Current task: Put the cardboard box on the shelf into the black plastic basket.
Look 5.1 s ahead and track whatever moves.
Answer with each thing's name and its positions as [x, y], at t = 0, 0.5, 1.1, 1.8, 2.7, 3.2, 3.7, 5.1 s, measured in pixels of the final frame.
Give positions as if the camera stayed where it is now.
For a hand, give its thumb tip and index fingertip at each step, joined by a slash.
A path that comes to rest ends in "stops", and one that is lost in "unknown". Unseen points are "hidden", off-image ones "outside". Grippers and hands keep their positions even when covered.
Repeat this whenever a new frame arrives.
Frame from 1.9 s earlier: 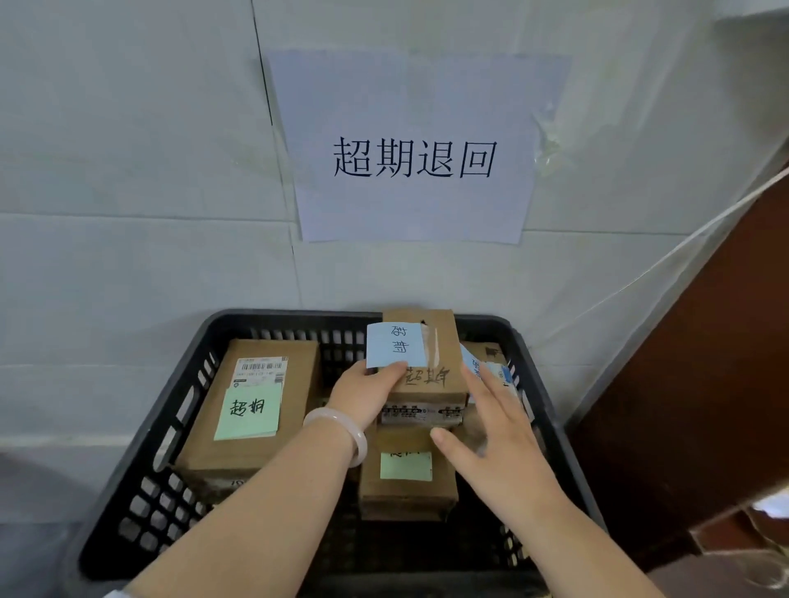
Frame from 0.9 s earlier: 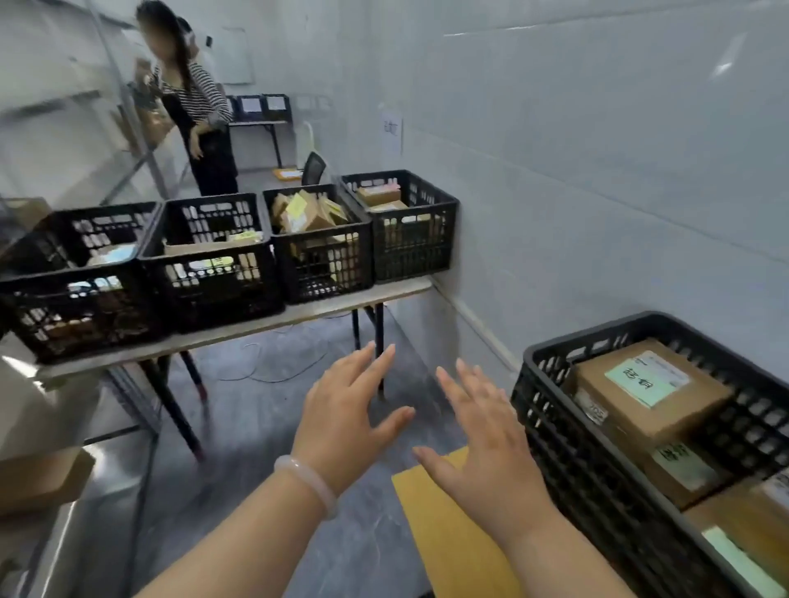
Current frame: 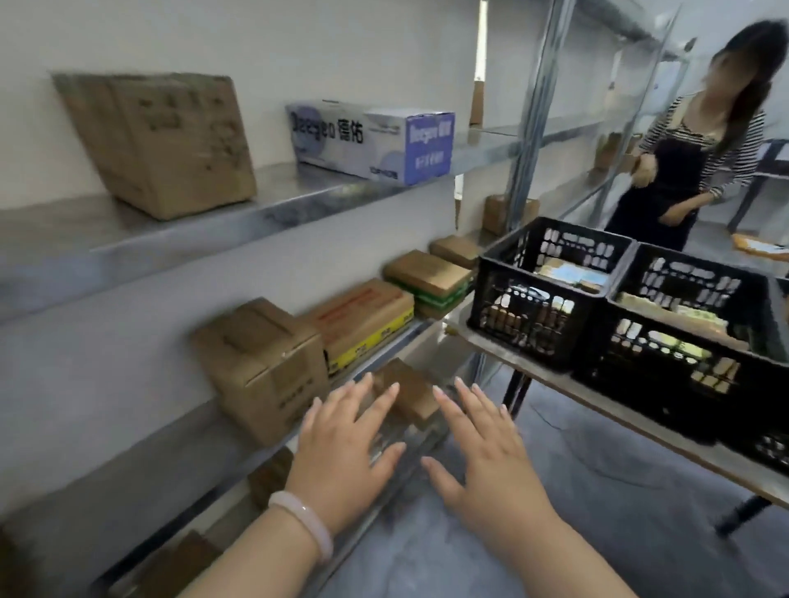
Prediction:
brown P&G cardboard box: [261, 367] [261, 367] [261, 367] [249, 364] [210, 397] [207, 400] [199, 393] [146, 427]
left hand: [402, 439]/[395, 378] [291, 441]/[254, 397] [244, 403]/[205, 371] [232, 361]/[203, 359] [167, 389]/[141, 391] [156, 415]/[118, 420] [209, 355]/[157, 377] [150, 401]/[98, 388]
right hand: [426, 460]/[438, 390] [318, 458]/[295, 389] [269, 362]/[272, 313] [266, 338]/[262, 326] [257, 364]/[259, 348] [242, 352]/[229, 336] [227, 361]/[204, 343] [181, 422]/[166, 368]

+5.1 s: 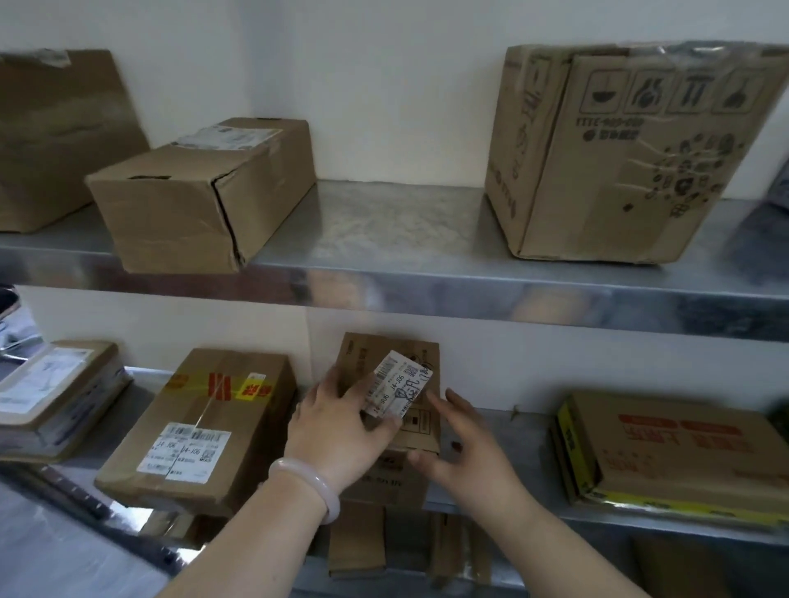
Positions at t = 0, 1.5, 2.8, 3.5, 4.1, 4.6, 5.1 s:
brown P&G cardboard box: [388, 413] [441, 425] [441, 425] [441, 425] [441, 425] [441, 425] hidden
flat JD cardboard box with red print and yellow tape: [676, 456] [686, 454] [657, 435] [669, 462] [682, 458] outside hidden
left hand: [398, 410]/[376, 363] [627, 457]/[599, 417] [589, 431]/[542, 405] [583, 428]/[548, 416] [622, 453]/[575, 400] [749, 543]/[717, 454] unknown
right hand: [408, 450]/[427, 384] [768, 468]/[772, 455] [767, 420]/[759, 431] [763, 446]/[762, 434] [773, 477]/[788, 431] outside unknown

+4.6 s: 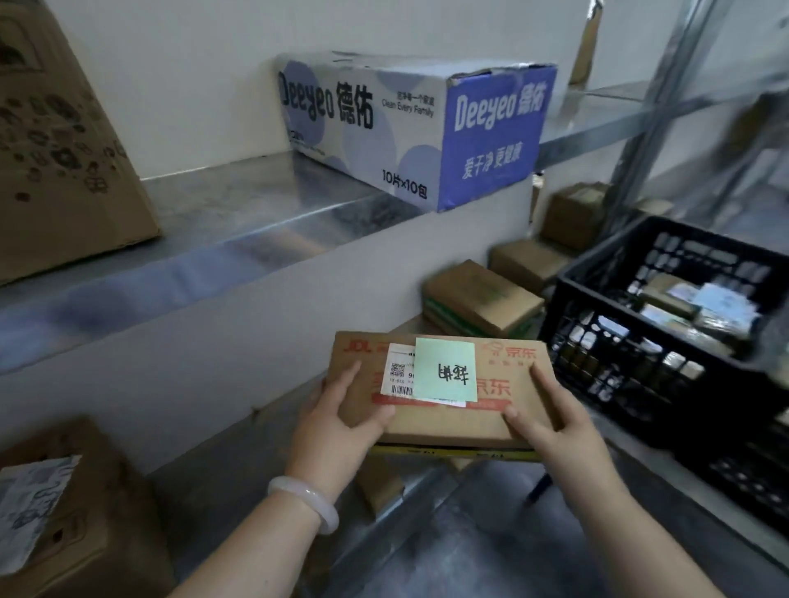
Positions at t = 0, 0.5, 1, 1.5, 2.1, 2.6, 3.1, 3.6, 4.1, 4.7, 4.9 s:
flat JD cardboard box with red print and yellow tape: [441, 393] outside hidden hidden hidden hidden hidden hidden hidden hidden hidden
left hand: [390, 404]/[357, 355] outside/[747, 519] unknown
right hand: [503, 409]/[528, 362] outside unknown

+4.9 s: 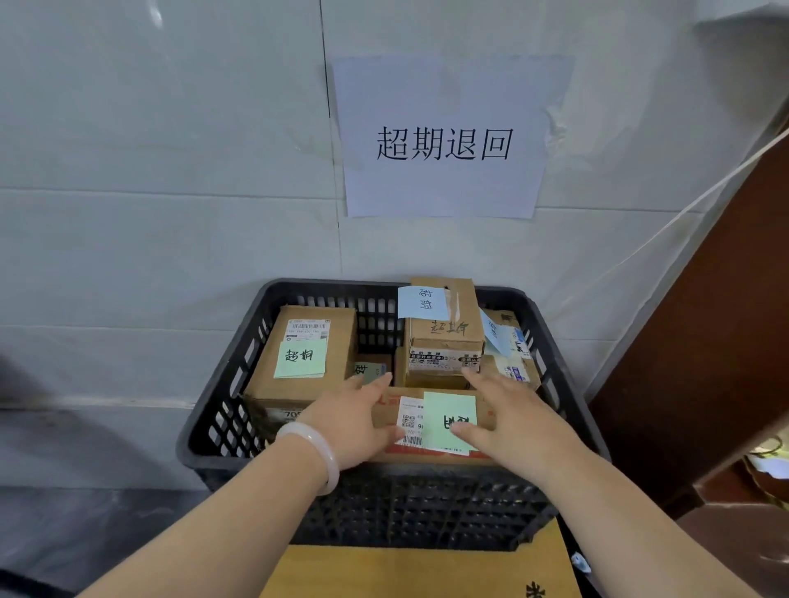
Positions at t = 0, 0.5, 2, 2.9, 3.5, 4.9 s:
flat JD cardboard box with red print and yellow tape: [434, 425] [491, 457] hidden hidden hidden hidden
left hand: [402, 427]/[389, 366] [298, 477]/[256, 401] unknown
right hand: [448, 423]/[463, 357] [310, 531]/[297, 411] unknown

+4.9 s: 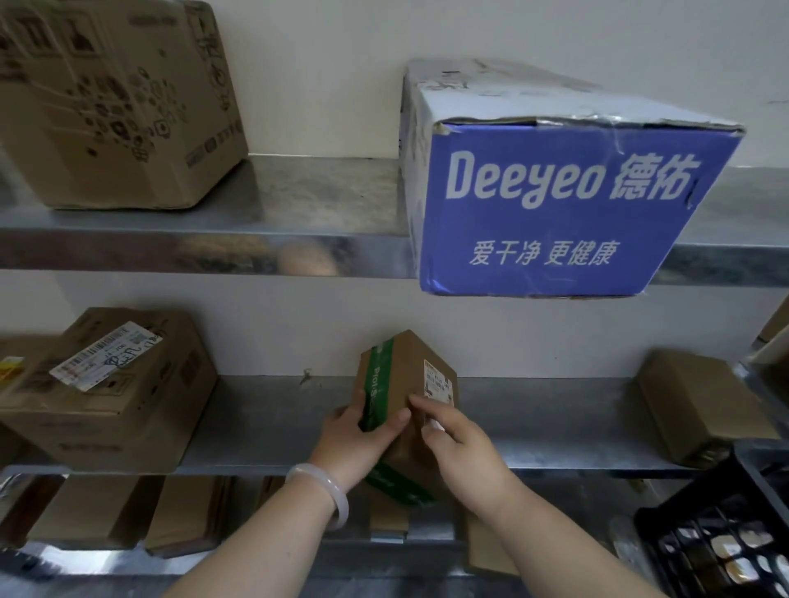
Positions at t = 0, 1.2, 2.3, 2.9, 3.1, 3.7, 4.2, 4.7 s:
cardboard box with green tape: [406, 413] [352, 410] [340, 412] stops
small cardboard box with blue note and shipping label: [703, 404] [703, 404] [700, 392] [628, 398] [596, 393] [515, 394] [519, 367] [535, 373]
left hand: [409, 407]/[385, 390] [360, 415]/[334, 357] [713, 413]/[689, 374] [633, 397]/[604, 370] [607, 390]/[591, 387] [520, 387]/[503, 382] [520, 376]/[501, 364] [531, 375]/[515, 351]
right hand: [426, 425]/[408, 396] [364, 428]/[371, 382] [737, 408]/[743, 384] [664, 387]/[652, 369] [627, 383]/[610, 365] [560, 394]/[590, 366] [542, 395]/[546, 359] [556, 395]/[566, 351]

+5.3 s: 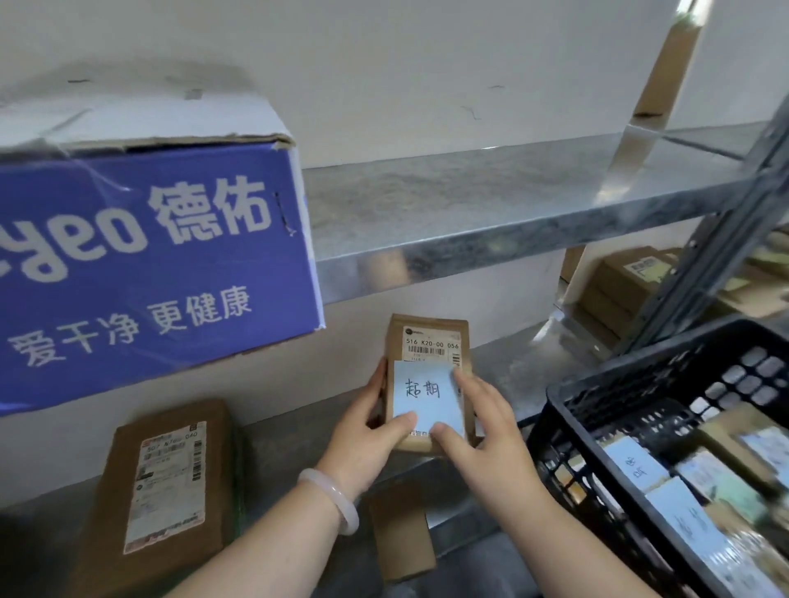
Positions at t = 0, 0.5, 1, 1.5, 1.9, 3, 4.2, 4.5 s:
small cardboard box with blue note and shipping label: [428, 383] outside hidden hidden hidden hidden hidden hidden
left hand: [412, 414]/[394, 361] outside/[628, 577] unknown
right hand: [437, 425]/[452, 366] outside unknown

